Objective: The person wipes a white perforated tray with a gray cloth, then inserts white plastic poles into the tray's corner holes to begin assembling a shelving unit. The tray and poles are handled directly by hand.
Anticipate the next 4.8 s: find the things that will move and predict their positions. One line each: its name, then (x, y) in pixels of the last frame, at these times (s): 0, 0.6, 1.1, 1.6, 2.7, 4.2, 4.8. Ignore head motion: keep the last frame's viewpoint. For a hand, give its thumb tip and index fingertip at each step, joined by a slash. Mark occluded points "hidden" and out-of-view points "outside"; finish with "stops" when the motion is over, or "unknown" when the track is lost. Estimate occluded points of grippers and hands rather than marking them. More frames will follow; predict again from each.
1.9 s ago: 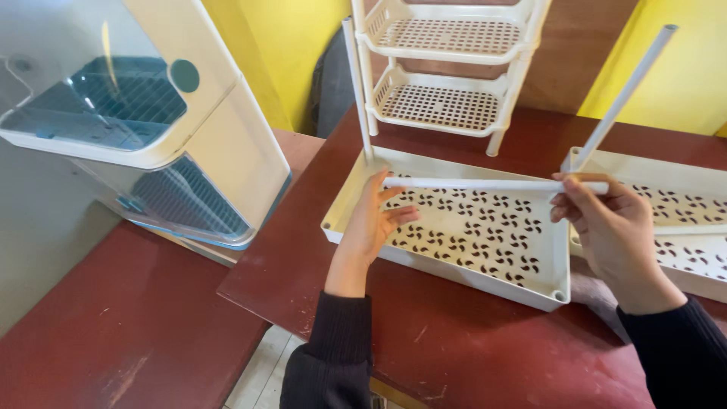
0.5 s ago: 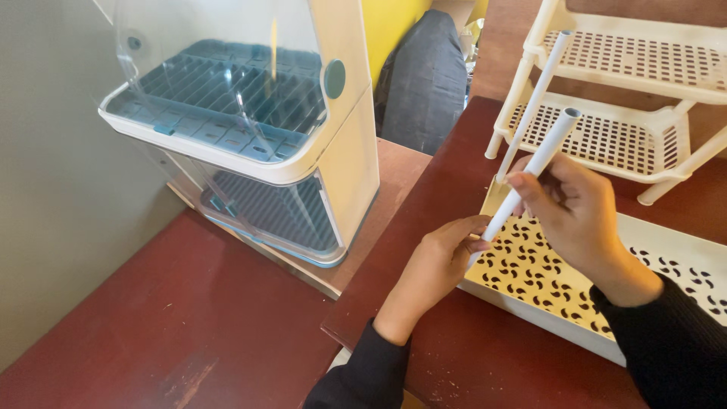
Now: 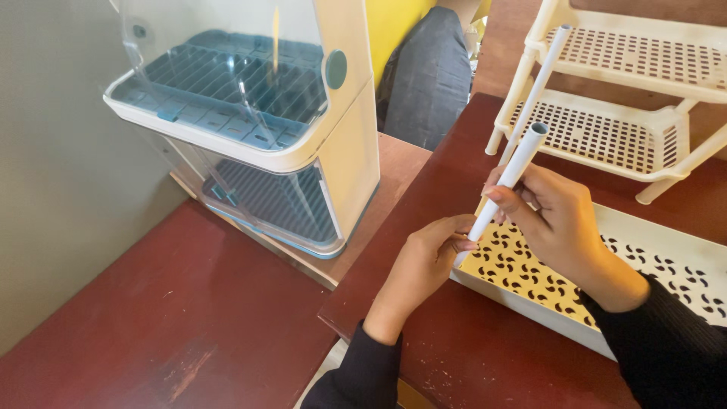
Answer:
white plastic pole: (500, 193) (509, 197) (466, 202) (493, 197) (485, 189) (572, 200) (479, 165)
left hand: (456, 242)/(476, 221) (481, 246)/(481, 224) (451, 243)/(471, 232) (466, 241)/(475, 229) (492, 170)/(506, 141) (473, 228)/(479, 201) (481, 192)/(494, 191)
right hand: (492, 193)/(490, 186) (487, 194)/(493, 183) (463, 224)/(449, 200) (470, 217)/(475, 198) (479, 246)/(476, 239) (607, 182)/(592, 185) (522, 211)/(510, 185)

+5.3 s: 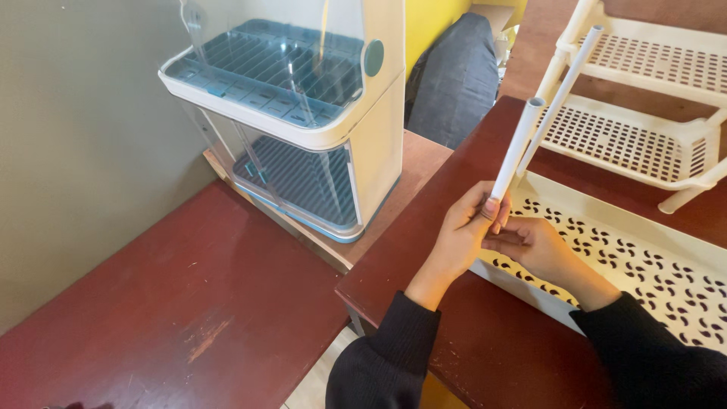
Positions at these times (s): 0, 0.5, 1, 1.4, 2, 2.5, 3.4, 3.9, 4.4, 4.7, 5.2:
white plastic pole: (505, 176) (567, 213) (507, 190) (497, 189) (503, 175) (504, 183) (512, 176) (502, 184) (509, 173) (506, 180) (508, 184)
left hand: (497, 199)/(509, 204) (543, 231)/(538, 237) (519, 205)/(513, 227) (513, 211)/(498, 233) (526, 167)/(515, 190) (525, 188)/(527, 202) (539, 160)/(534, 186) (519, 188)/(510, 207) (524, 173)/(519, 180) (526, 164)/(519, 195) (529, 193)/(521, 213)
right hand: (491, 244)/(482, 233) (506, 247)/(506, 240) (485, 254)/(484, 243) (480, 256)/(482, 244) (483, 254)/(486, 247) (478, 246)/(472, 234) (489, 248)/(485, 238) (477, 249)/(476, 236) (486, 243)/(483, 232) (487, 247)/(486, 230) (483, 255)/(492, 248)

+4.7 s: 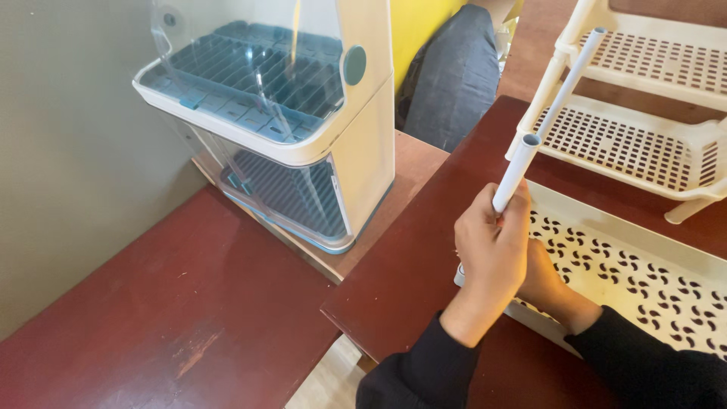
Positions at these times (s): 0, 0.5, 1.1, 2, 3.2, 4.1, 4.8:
white plastic pole: (501, 201) (504, 205) (517, 196) (524, 197) (512, 225) stops
left hand: (524, 184)/(516, 217) (527, 214)/(518, 235) (541, 210)/(533, 217) (565, 190)/(582, 197) outside/(701, 357) outside outside
right hand: (483, 262)/(482, 243) (479, 269)/(489, 262) (508, 232)/(505, 221) (504, 242)/(519, 219) outside outside outside

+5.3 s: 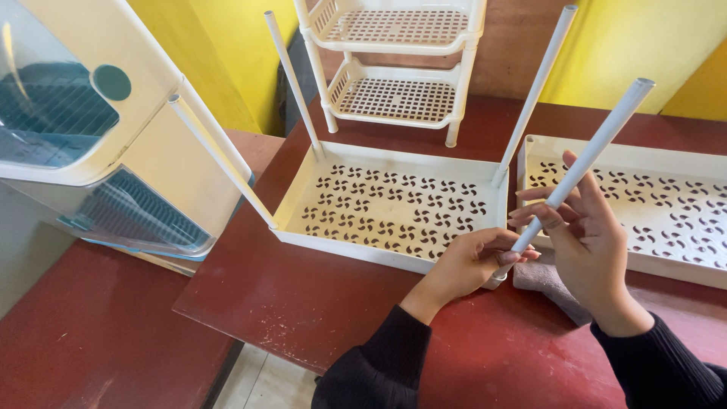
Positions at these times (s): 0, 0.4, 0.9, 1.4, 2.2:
white plastic pole: (570, 182) (556, 191) (569, 223) (566, 209) (555, 208)
left hand: (518, 258)/(528, 247) (526, 261)/(534, 235) (546, 260)/(545, 268) (537, 257)/(544, 234) (543, 253)/(523, 274)
right hand: (540, 211)/(567, 155) (521, 230)/(542, 176) (522, 242)/(511, 204) (528, 222)/(514, 199) (545, 228)/(534, 210)

